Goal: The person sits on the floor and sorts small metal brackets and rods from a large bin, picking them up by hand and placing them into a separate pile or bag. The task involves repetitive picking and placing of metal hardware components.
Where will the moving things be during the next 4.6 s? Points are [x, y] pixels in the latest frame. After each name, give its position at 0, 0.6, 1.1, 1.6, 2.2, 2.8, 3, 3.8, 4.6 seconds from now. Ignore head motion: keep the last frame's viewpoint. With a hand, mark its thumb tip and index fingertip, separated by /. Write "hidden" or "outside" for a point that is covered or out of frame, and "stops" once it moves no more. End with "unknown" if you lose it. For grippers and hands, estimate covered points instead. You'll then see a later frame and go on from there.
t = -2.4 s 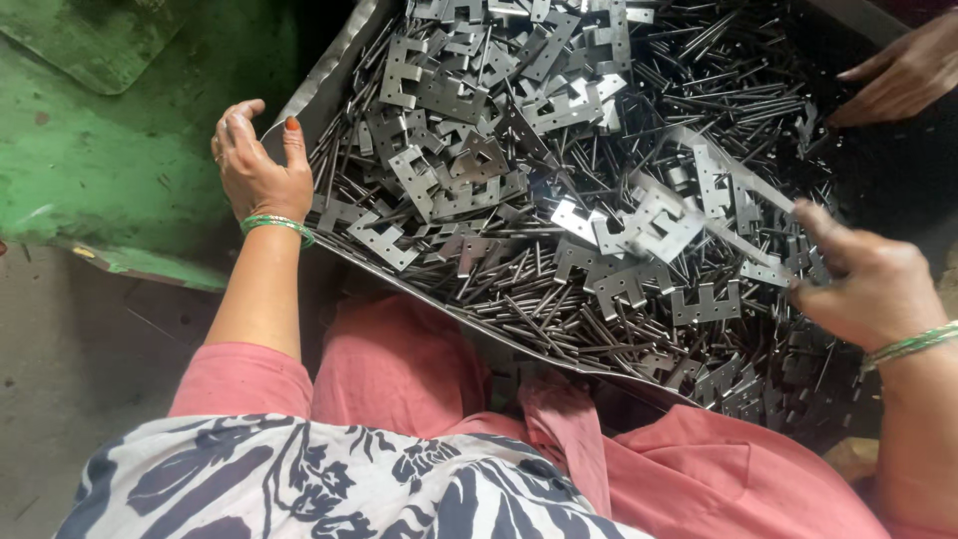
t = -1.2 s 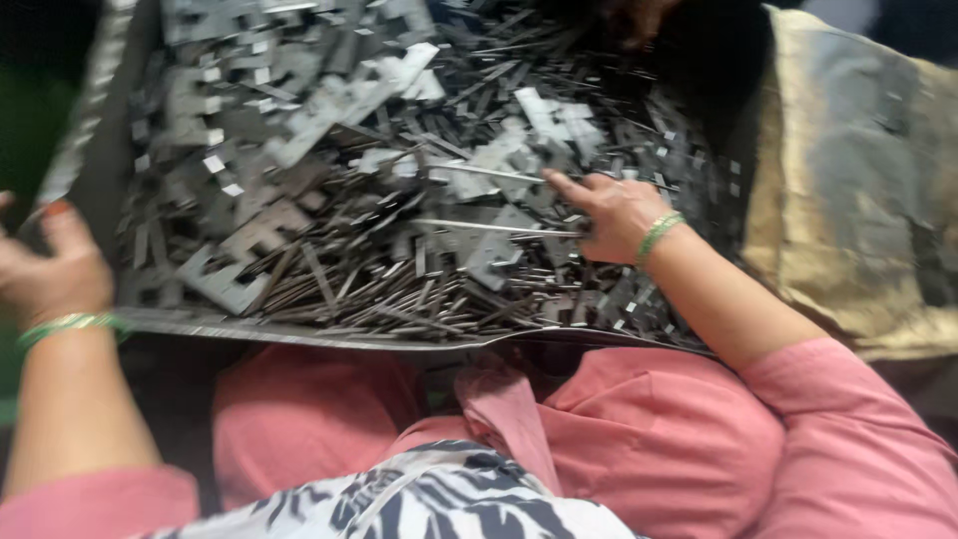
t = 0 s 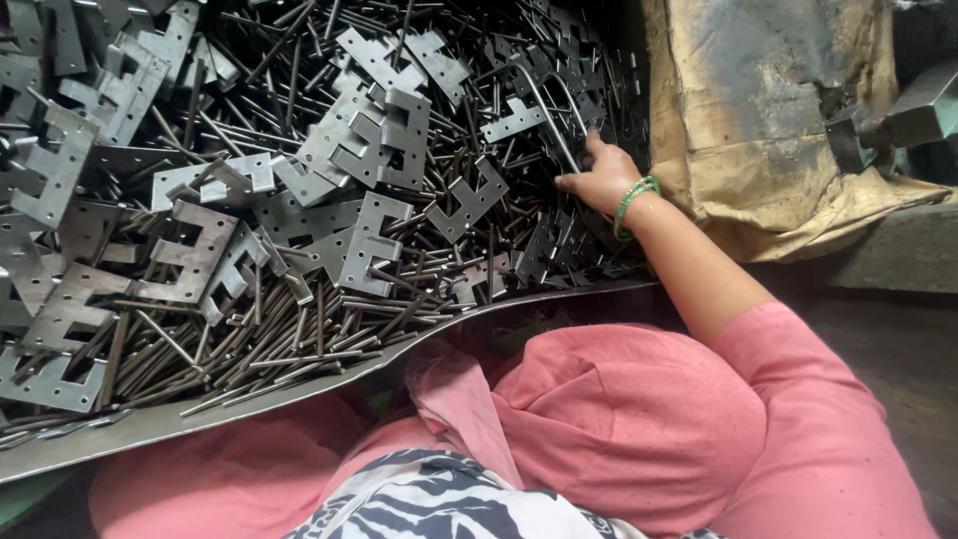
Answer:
U-shaped metal wire tongs: [554, 108] [605, 100] [117, 214] outside [12, 386] stops
notched steel hinge plate: [467, 202] [467, 202] [467, 202] [467, 202] [467, 202] [440, 269] [425, 276] [427, 323] [622, 68]
notched steel hinge plate: hidden hidden hidden hidden hidden [516, 276] [518, 274] [520, 213] [624, 87]
notched steel hinge plate: [371, 243] [371, 243] [371, 243] [371, 243] [371, 243] [371, 243] [371, 243] [371, 243] [338, 237]
right hand: [561, 178]/[594, 125] [556, 182]/[615, 138] [291, 328]/[245, 193] [475, 205]/[473, 147] [456, 224]/[445, 162] [528, 272]/[505, 246] [534, 268]/[519, 254] [520, 218]/[509, 194] [641, 97]/[638, 69]

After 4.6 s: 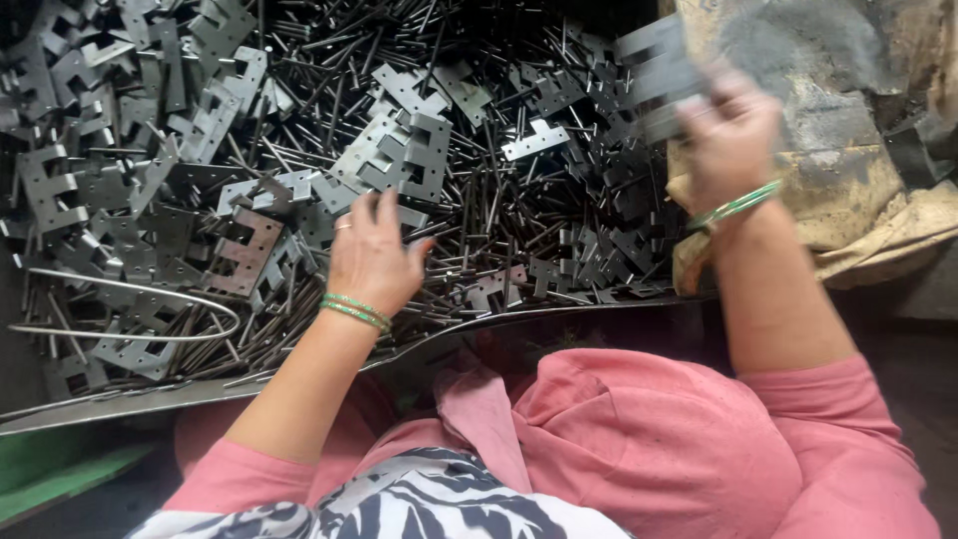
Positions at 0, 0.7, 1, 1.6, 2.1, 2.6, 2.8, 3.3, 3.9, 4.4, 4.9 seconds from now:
notched steel hinge plate: [659, 72] [820, 73] stops
notched steel hinge plate: [662, 90] [829, 78] stops
notched steel hinge plate: [386, 228] [362, 206] [341, 219] [389, 214] [428, 244] [837, 23] [884, 61] [895, 70] stops
notched steel hinge plate: hidden hidden hidden [539, 194] [442, 259] [849, 26] [891, 64] [902, 75] stops
notched steel hinge plate: hidden hidden hidden hidden [354, 219] [386, 237] [392, 246] [392, 241] [447, 271] [428, 252] [602, 135]
notched steel hinge plate: hidden hidden hidden hidden hidden hidden hidden [555, 249] [592, 227] [486, 205] [613, 144]
notched steel hinge plate: hidden hidden hidden hidden hidden hidden hidden hidden [345, 233] [345, 233] [395, 241]
left hand: [435, 244]/[401, 186] [380, 214]/[369, 201] [361, 211]/[371, 191] [418, 221]/[418, 217] [409, 209]/[452, 207] [402, 265]/[373, 221] [404, 283]/[380, 229] [395, 257]/[389, 243] [434, 261]/[434, 253] [407, 219]/[435, 208] [422, 253]/[407, 212]
right hand: [688, 103]/[685, 77] [530, 279]/[523, 253] [534, 287]/[535, 265] [592, 190]/[592, 190] [485, 277]/[484, 248] [796, 85]/[808, 71] [872, 103]/[875, 101] [547, 277]/[566, 247] [596, 234]/[589, 224] [511, 240]/[495, 188] [629, 172]/[626, 118]

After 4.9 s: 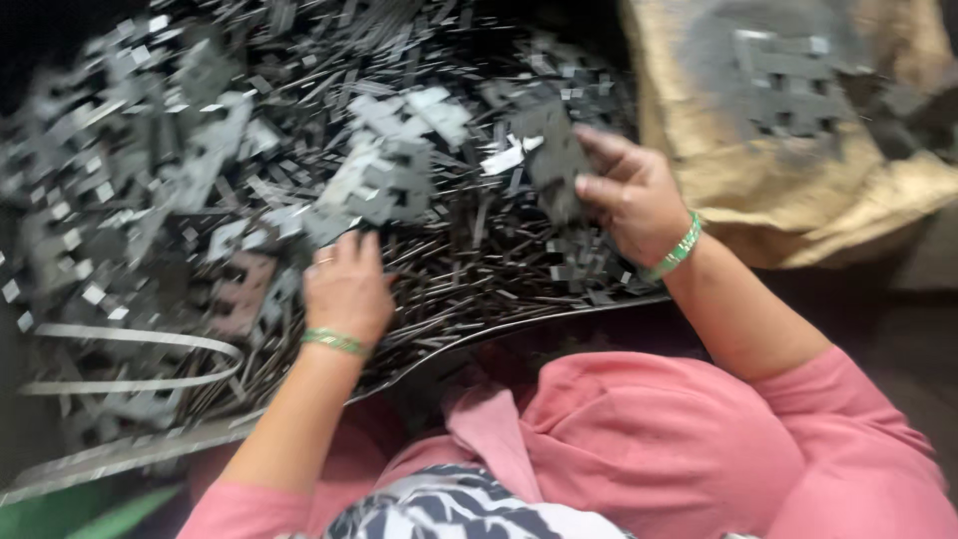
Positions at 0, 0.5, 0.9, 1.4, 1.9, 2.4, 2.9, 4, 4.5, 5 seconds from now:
notched steel hinge plate: [548, 150] [878, 64] [877, 67] [877, 73] [877, 73] [877, 73] [877, 73] [877, 73] [877, 73] hidden
notched steel hinge plate: [557, 159] [880, 72] [882, 73] [886, 76] [886, 76] [886, 76] [886, 76] [886, 76] [886, 76] hidden
notched steel hinge plate: [356, 278] [403, 278] [461, 351] [272, 340] [67, 407] [163, 325] [162, 339] [183, 355] [390, 248] [400, 246]
notched steel hinge plate: hidden hidden hidden hidden hidden hidden hidden hidden [451, 207] [474, 173]
left hand: [396, 280]/[376, 242] [399, 288]/[388, 280] [436, 351]/[439, 329] [263, 369]/[222, 324] [104, 364]/[56, 334] [187, 313]/[170, 309] [199, 326]/[174, 320] [204, 331]/[199, 313] [395, 262]/[383, 254] [418, 270]/[403, 253]
right hand: [585, 178]/[576, 126] [846, 130]/[892, 69] [813, 84]/[811, 41] [484, 441]/[427, 417] [469, 459]/[408, 432] [451, 494]/[385, 462] [436, 519]/[374, 480] [504, 197]/[486, 168] [485, 213]/[469, 195] [490, 193]/[495, 173]

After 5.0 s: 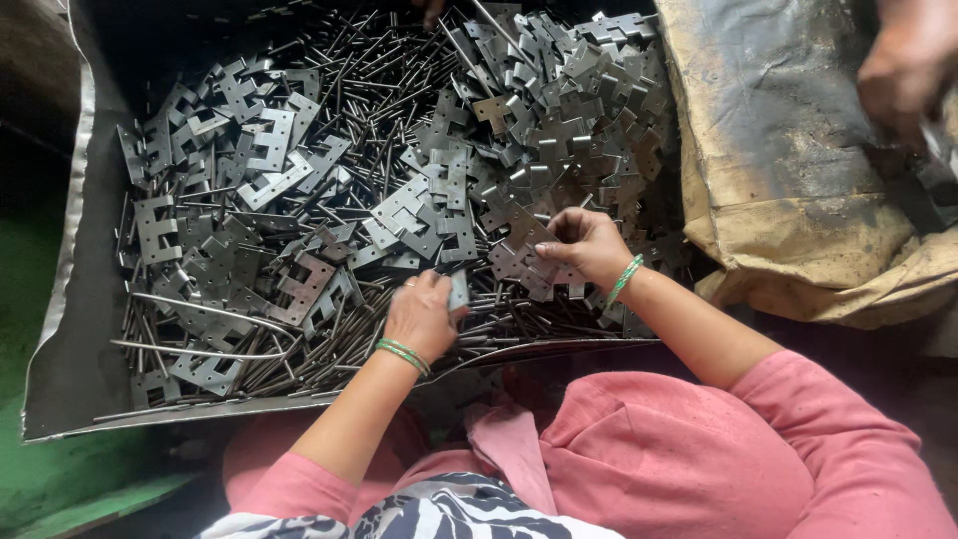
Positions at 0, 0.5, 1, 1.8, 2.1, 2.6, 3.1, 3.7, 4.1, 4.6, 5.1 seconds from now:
notched steel hinge plate: [455, 290] [415, 292] [675, 110] [791, 153] [791, 153] hidden hidden hidden hidden hidden hidden
notched steel hinge plate: [531, 234] [485, 246] [683, 118] [800, 156] [800, 156] hidden hidden hidden hidden hidden hidden
notched steel hinge plate: [400, 207] [400, 207] [394, 203] [379, 225] [337, 253] [374, 280] [452, 270] [761, 124] [755, 145] [755, 145] hidden
notched steel hinge plate: hidden hidden hidden hidden [524, 196] [575, 202] [461, 276] [765, 125] [767, 148] [767, 148] hidden
notched steel hinge plate: hidden hidden hidden hidden hidden hidden hidden [421, 237] [401, 228] [450, 309] [459, 308]
notched steel hinge plate: hidden hidden hidden hidden hidden hidden hidden hidden hidden [527, 268] [608, 219]
left hand: [463, 312]/[451, 294] [407, 257]/[428, 246] [413, 223]/[380, 190] [358, 249]/[343, 227] [376, 273]/[368, 233] [405, 279]/[403, 271] [422, 238]/[459, 233] [448, 287]/[463, 254] [383, 239]/[372, 223] [433, 312]/[440, 302] [439, 315]/[451, 297]
right hand: [539, 248]/[545, 231] [498, 267]/[491, 225] [699, 158]/[698, 124] [542, 259]/[513, 222] [551, 244]/[533, 211] [597, 181]/[584, 157] [477, 286]/[455, 234] [775, 147]/[784, 103] [536, 292]/[511, 271] [564, 252]/[556, 236] [607, 182]/[605, 174]

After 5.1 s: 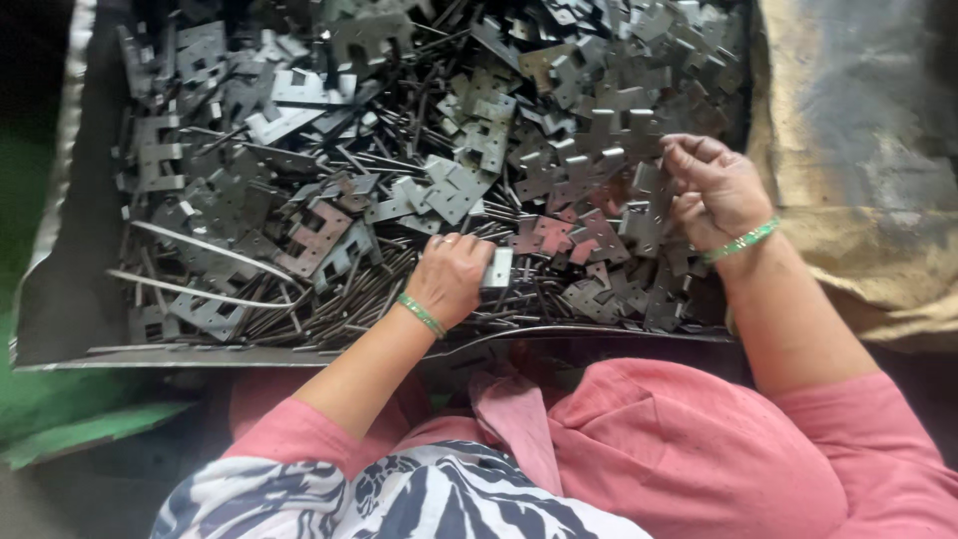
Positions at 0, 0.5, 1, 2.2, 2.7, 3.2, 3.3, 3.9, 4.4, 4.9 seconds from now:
notched steel hinge plate: [495, 268] [406, 232] [501, 225] [881, 145] stops
notched steel hinge plate: [659, 195] [586, 242] [516, 235] [891, 150] stops
notched steel hinge plate: hidden [463, 191] [463, 191] [394, 188] [529, 268] [518, 264] [510, 239] outside [911, 153] [911, 153]
notched steel hinge plate: hidden hidden hidden [567, 232] [632, 187] [539, 238] [524, 239] outside [922, 157] [922, 157]
notched steel hinge plate: hidden hidden hidden [450, 181] [450, 181] [450, 181] [450, 181] [464, 174] [456, 171] [410, 180]
notched steel hinge plate: hidden hidden hidden hidden hidden hidden hidden hidden [582, 233] [565, 206]
left hand: [471, 274]/[486, 256] [404, 205]/[417, 209] [509, 217]/[533, 213] [349, 157]/[378, 137] [510, 291]/[514, 270] [487, 215]/[526, 208] [477, 211]/[525, 211] [455, 214]/[442, 167] [427, 186]/[424, 180] [425, 221]/[429, 190]
right hand: [670, 153]/[668, 145] [590, 218]/[581, 199] [538, 263]/[511, 190] [603, 238]/[589, 222] [643, 167]/[652, 163] [532, 242]/[534, 211] [521, 277]/[512, 232] [956, 142]/outside [582, 239]/[568, 216] [561, 249]/[545, 227]

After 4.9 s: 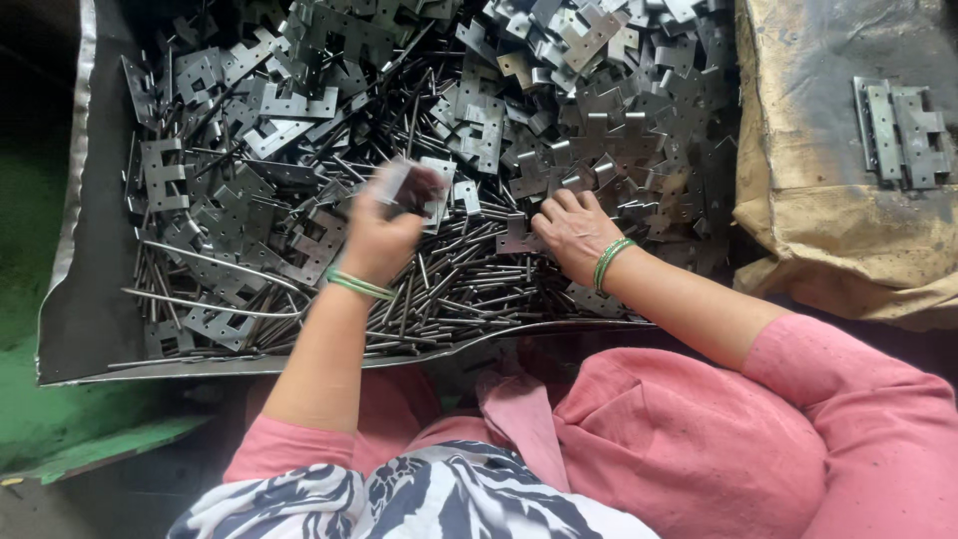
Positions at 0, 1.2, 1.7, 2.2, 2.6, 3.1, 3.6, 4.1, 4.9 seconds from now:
notched steel hinge plate: [401, 183] [550, 165] [859, 102] [839, 140] [839, 140] [839, 140] hidden hidden hidden
notched steel hinge plate: [557, 202] [567, 175] [878, 106] [850, 143] [850, 143] [850, 143] hidden hidden hidden
notched steel hinge plate: hidden [404, 214] [424, 203] [377, 197] [470, 219] [423, 215] [477, 260] [584, 176] hidden
notched steel hinge plate: hidden hidden hidden [546, 173] [549, 169] [577, 180] [542, 188] [586, 192] hidden
notched steel hinge plate: hidden [434, 188] [434, 188] [434, 188] [434, 188] [434, 188] [434, 188] [444, 184] [359, 175]
left hand: [423, 222]/[425, 191] [486, 230]/[479, 198] [438, 222]/[433, 212] [397, 225]/[380, 149] [450, 246]/[457, 215] [419, 225]/[416, 213] [468, 227]/[493, 214] [462, 246]/[451, 201] [369, 201]/[358, 169]
right hand: [561, 245]/[544, 224] [565, 202]/[555, 165] [777, 142]/[810, 111] [578, 227]/[551, 207] [581, 224]/[555, 213] [606, 172]/[607, 164] [540, 210]/[543, 148] [599, 190]/[593, 143] [764, 118]/[776, 77]

